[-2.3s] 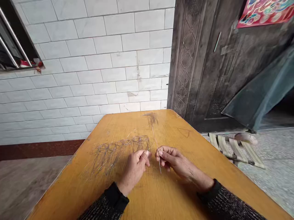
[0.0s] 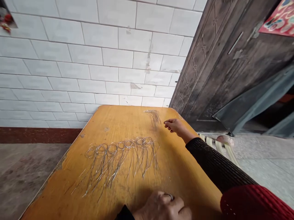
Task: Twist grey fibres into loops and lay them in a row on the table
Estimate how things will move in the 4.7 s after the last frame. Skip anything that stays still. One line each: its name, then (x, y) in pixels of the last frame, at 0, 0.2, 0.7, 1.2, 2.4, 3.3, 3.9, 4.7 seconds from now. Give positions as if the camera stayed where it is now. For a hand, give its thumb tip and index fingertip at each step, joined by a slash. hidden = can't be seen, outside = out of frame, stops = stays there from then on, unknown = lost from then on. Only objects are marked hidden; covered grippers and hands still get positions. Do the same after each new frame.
thin grey fibre strand: hidden hidden (158, 149) (173, 171) (180, 175) (169, 173) (169, 172) (171, 172)
left hand: (183, 218)/(182, 218) (177, 213)/(180, 214) (173, 200)/(177, 202) (159, 166)/(159, 164) (159, 173)/(161, 167) (160, 174)/(163, 176) (156, 169)/(155, 175) (149, 167)/(157, 166)
right hand: (164, 124)/(164, 126) (164, 139)/(163, 140) (162, 145)/(159, 146) (171, 154)/(173, 159) (175, 172)/(166, 170) (181, 177)/(169, 176) (180, 175)/(170, 176) (168, 176)/(162, 169)

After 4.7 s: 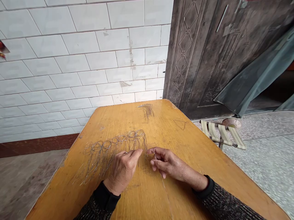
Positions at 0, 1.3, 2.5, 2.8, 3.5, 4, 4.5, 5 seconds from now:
thin grey fibre strand: (155, 156) (147, 163) (140, 163) (138, 158) (145, 142) (139, 146) (143, 145) (151, 148)
left hand: (135, 155)/(142, 153) (141, 156)/(144, 159) (128, 144)/(130, 144) (125, 142)/(127, 142) (123, 140)/(123, 135) (123, 139)/(123, 135) (126, 142)/(126, 141) (140, 151)/(140, 149)
right hand: (150, 160)/(148, 156) (143, 168)/(151, 180) (144, 172)/(140, 179) (144, 171)/(140, 179) (149, 157)/(145, 163) (144, 166)/(145, 176) (147, 162)/(145, 168) (154, 148)/(151, 157)

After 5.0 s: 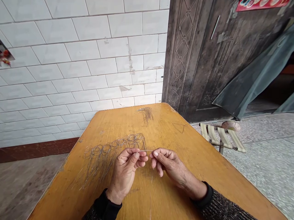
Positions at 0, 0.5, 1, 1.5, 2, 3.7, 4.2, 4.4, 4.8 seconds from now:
thin grey fibre strand: (150, 151) (148, 153) (147, 154) (149, 158) (154, 161) (146, 113) hidden hidden hidden
left hand: (139, 154)/(139, 153) (138, 154)/(136, 153) (135, 151)/(134, 152) (133, 149)/(132, 149) (145, 155)/(146, 158) (158, 179)/(160, 181) unknown
right hand: (153, 152)/(150, 160) (153, 153)/(148, 158) (152, 157)/(147, 160) (152, 155)/(148, 159) (157, 148)/(154, 155) (149, 111)/(147, 110) unknown

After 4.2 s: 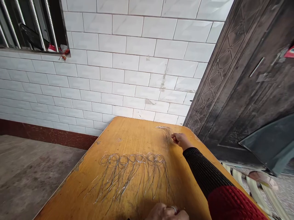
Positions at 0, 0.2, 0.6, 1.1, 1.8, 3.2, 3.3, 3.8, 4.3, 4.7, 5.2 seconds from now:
thin grey fibre strand: hidden hidden hidden hidden (172, 186) (177, 203) (181, 208) (186, 202) (181, 204) (175, 194) (169, 190)
looped grey fibre strand: hidden hidden hidden hidden hidden (180, 205) (185, 210) (188, 192) (188, 190) (197, 198) (185, 203)

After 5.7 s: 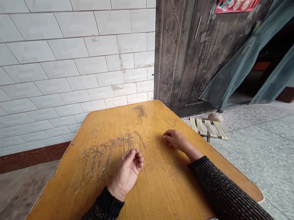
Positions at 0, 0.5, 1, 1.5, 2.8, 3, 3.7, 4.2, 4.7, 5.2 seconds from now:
thin grey fibre strand: (143, 164) (146, 161) (149, 161) (155, 170) (160, 161) (160, 162) (158, 167) (160, 168) (159, 167) (150, 167)
left hand: (136, 151)/(136, 152) (138, 153)/(139, 153) (137, 151)/(139, 156) (141, 154)/(141, 164) (135, 150)/(133, 160) (133, 149)/(131, 159) (140, 157)/(140, 155) (131, 158)/(140, 154) (135, 152)/(137, 149) (133, 154)/(137, 155)
right hand: (164, 137)/(164, 139) (149, 145)/(151, 150) (145, 155)/(143, 149) (145, 150)/(141, 156) (148, 144)/(144, 149) (148, 145)/(144, 150) (147, 146)/(146, 155) (145, 151)/(146, 162) (145, 150)/(150, 160) (141, 159)/(140, 160)

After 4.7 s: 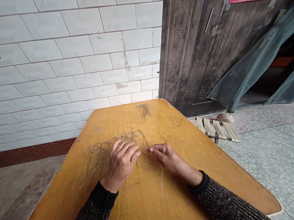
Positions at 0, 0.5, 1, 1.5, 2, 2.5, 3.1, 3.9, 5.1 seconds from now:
thin grey fibre strand: (162, 167) (153, 166) (152, 170) (151, 170) (154, 174) (143, 158) (146, 164) (144, 162) (141, 160)
left hand: (138, 151)/(141, 148) (136, 153)/(140, 154) (137, 155)/(141, 159) (139, 155)/(143, 156) (135, 152)/(141, 150) (137, 153)/(143, 156) (139, 151)/(143, 156) (141, 152)/(140, 156) (130, 146)/(131, 146)
right hand: (148, 148)/(153, 160) (144, 158)/(143, 159) (144, 161)/(143, 165) (144, 160)/(142, 163) (146, 161)/(147, 164) (143, 165)/(145, 172) (141, 158)/(143, 171) (140, 160)/(142, 169) (140, 161)/(141, 169)

